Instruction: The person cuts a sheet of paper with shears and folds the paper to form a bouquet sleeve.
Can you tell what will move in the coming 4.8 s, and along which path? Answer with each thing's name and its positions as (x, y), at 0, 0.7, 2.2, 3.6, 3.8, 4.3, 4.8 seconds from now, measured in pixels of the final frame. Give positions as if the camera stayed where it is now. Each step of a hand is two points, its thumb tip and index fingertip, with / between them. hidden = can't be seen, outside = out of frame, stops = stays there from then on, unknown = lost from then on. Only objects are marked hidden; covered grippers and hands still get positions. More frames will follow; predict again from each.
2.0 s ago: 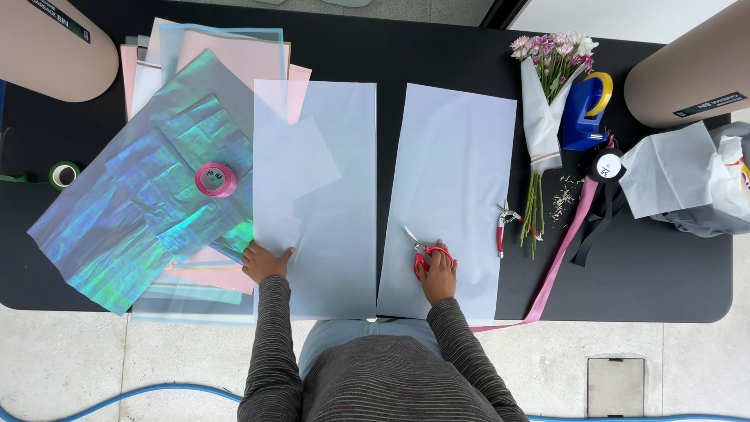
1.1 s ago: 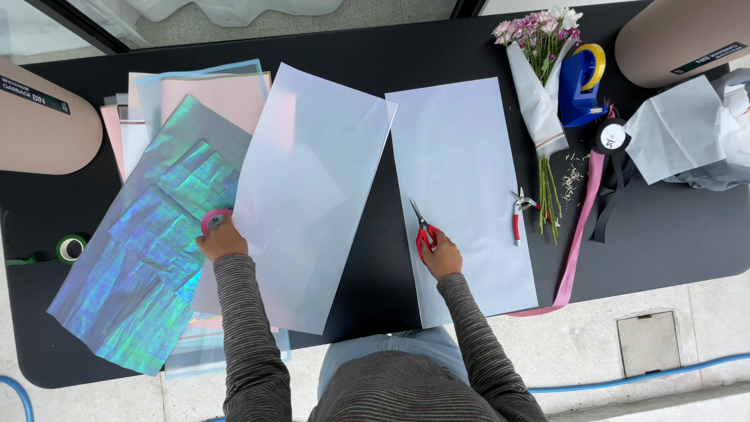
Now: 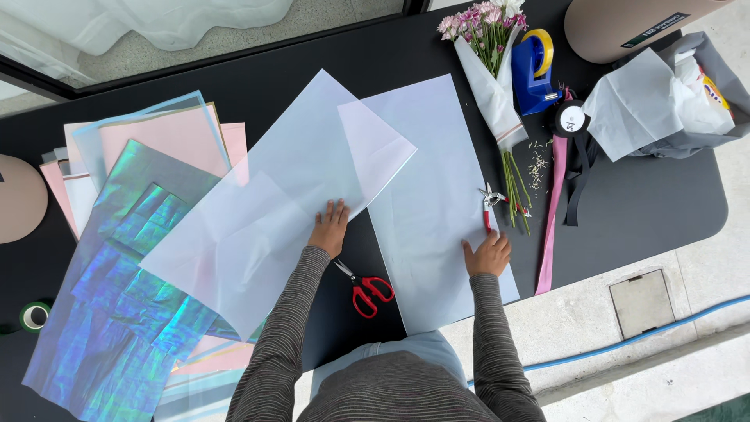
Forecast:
translucent pale lavender paper sheet: (281, 204) (297, 204) stops
translucent pale lavender paper sheet: (429, 204) (440, 250) (206, 287) (49, 376) (2, 364) (110, 321) (118, 329)
pink ribbon roll: (183, 270) (183, 270) hidden (174, 275) (175, 271) (132, 288) (67, 313)
left hand: (337, 236)/(346, 209) (401, 261)/(393, 251) (142, 341)/(138, 341) outside outside (20, 277)/(27, 263) (71, 271)/(64, 268)
right hand: (456, 246)/(482, 235) (479, 264)/(487, 253) (264, 225)/(268, 215) (177, 261)/(169, 257) (185, 261)/(178, 259) (206, 253)/(202, 233) (88, 306)/(55, 279)

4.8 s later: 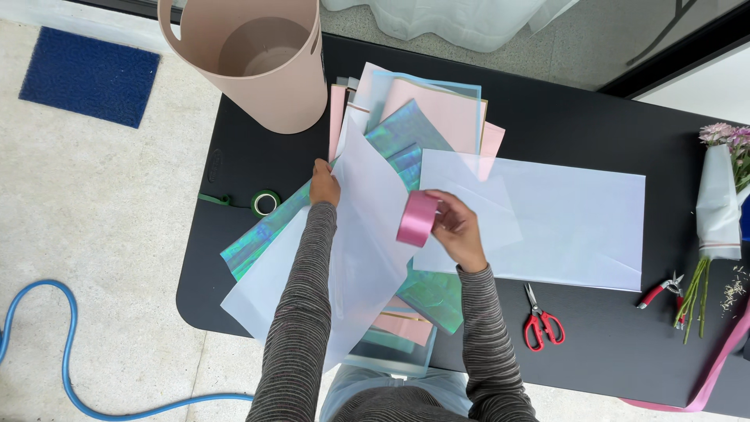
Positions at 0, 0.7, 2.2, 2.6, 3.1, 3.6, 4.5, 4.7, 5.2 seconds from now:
translucent pale lavender paper sheet: (530, 220) (530, 220) (524, 222) (509, 215) (531, 197) (548, 205) (543, 222) (543, 222) (542, 246)
translucent pale lavender paper sheet: (342, 246) (315, 245) (334, 240) stops
red-handled scissors: (539, 319) (539, 319) (539, 319) (539, 319) (539, 319) (543, 333) (596, 400) outside outside
pink ribbon roll: (418, 219) (411, 215) (361, 208) (361, 208) (361, 208) (361, 208) (361, 208) (361, 208) hidden
left hand: (330, 178)/(329, 173) (374, 209)/(369, 195) (492, 298)/(498, 287) (576, 305)/(579, 282) (553, 293)/(562, 276) (530, 288)/(542, 279) (531, 355)/(528, 347) (530, 353)/(517, 353) (504, 344)/(501, 347)
right hand: (429, 221)/(431, 188) (418, 231)/(420, 203) (567, 283)/(573, 273) (616, 306)/(622, 284) (567, 328)/(570, 317) (551, 347)/(560, 341) (597, 415)/(581, 411) outside outside

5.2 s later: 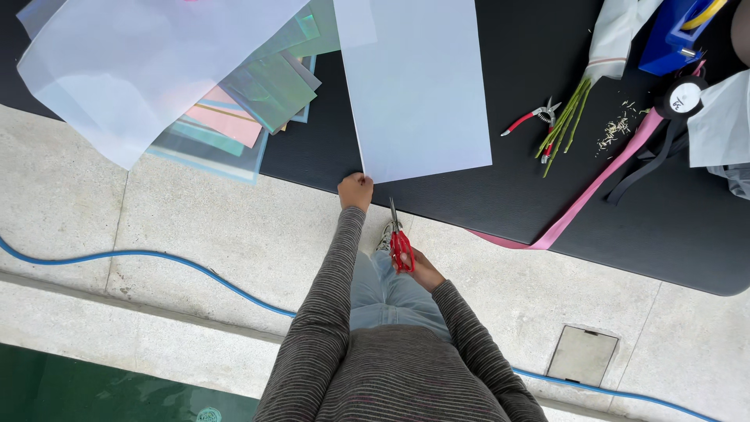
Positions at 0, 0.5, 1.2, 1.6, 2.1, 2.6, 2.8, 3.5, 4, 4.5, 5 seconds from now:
translucent pale lavender paper sheet: (412, 56) (399, 92) (396, 114) (393, 124) stops
red-handled scissors: (398, 239) (359, 256) (340, 249) (335, 251) (336, 261) (335, 258) (333, 257) (335, 256) (335, 257) (334, 252) (332, 251)
left hand: (368, 175)/(368, 180) (335, 200)/(324, 199) (336, 205)/(336, 202) (332, 213)/(331, 212) stops
right hand: (398, 248)/(391, 251) (355, 266)/(351, 268) (335, 252)/(332, 260) (331, 254)/(327, 256) (333, 265)/(328, 266) (331, 261)/(327, 265) (330, 260)/(326, 264) (333, 257)/(326, 262) (334, 260)/(327, 267) (335, 254)/(326, 260) (333, 252)/(322, 259)

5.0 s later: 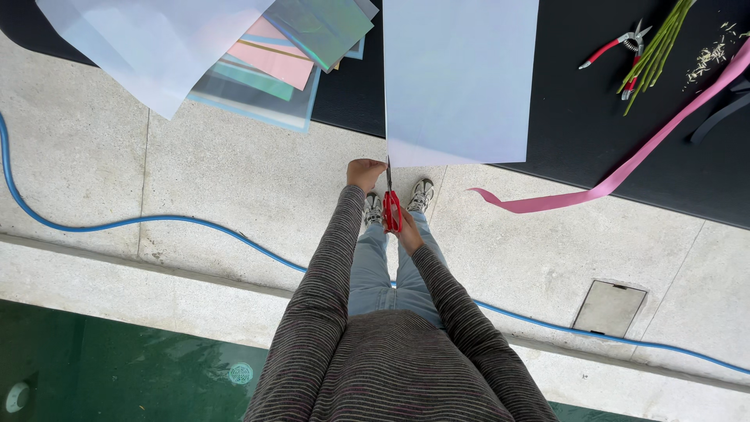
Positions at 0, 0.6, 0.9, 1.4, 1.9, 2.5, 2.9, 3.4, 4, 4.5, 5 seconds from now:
left hand: (387, 167)/(384, 168) (385, 168)/(381, 169) (385, 169)/(380, 171) (384, 172)/(381, 173) (385, 172)/(381, 173) (388, 144)/(379, 144) (378, 146)/(377, 145) stops

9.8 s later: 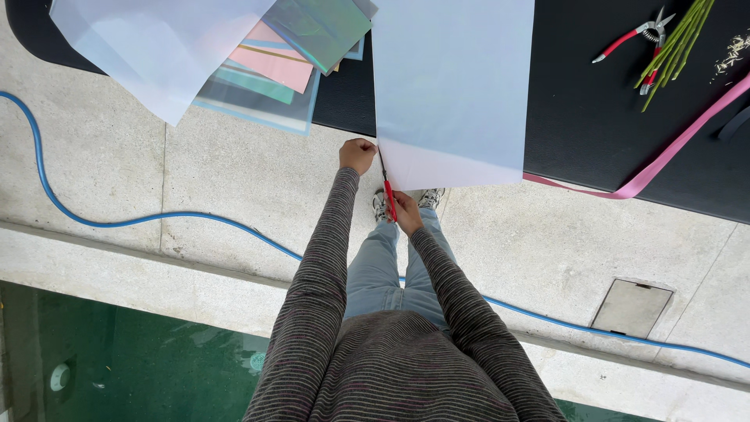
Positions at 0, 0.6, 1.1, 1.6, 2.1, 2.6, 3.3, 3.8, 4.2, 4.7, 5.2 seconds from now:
translucent pale lavender paper sheet: (451, 74) (448, 77) (445, 77) (441, 75) (441, 71) (437, 67) (444, 42) (463, 21) outside (466, 8) (461, 25)
red-handled scissors: (388, 189) (386, 188) (385, 185) (385, 184) (385, 182) (384, 183) (476, 121) (516, 66) (564, 40) (510, 147) (490, 159)
left hand: (376, 148)/(375, 148) (376, 155)/(375, 155) (375, 160)/(374, 160) (374, 161)/(374, 162) (370, 149)/(368, 150) (364, 146)/(365, 147) (368, 138)/(374, 140) (406, 134)/(404, 135) (454, 119)/(461, 112) (455, 128)/(453, 127) (449, 134)/(447, 135)
right hand: (382, 191)/(384, 204) (382, 190)/(383, 201) (381, 188)/(383, 198) (378, 186)/(383, 195) (379, 186)/(382, 195) (380, 187)/(384, 196) (466, 134)/(486, 121) (511, 82)/(531, 64) (553, 68)/(575, 53) (506, 160)/(526, 144) (488, 171)/(507, 157)

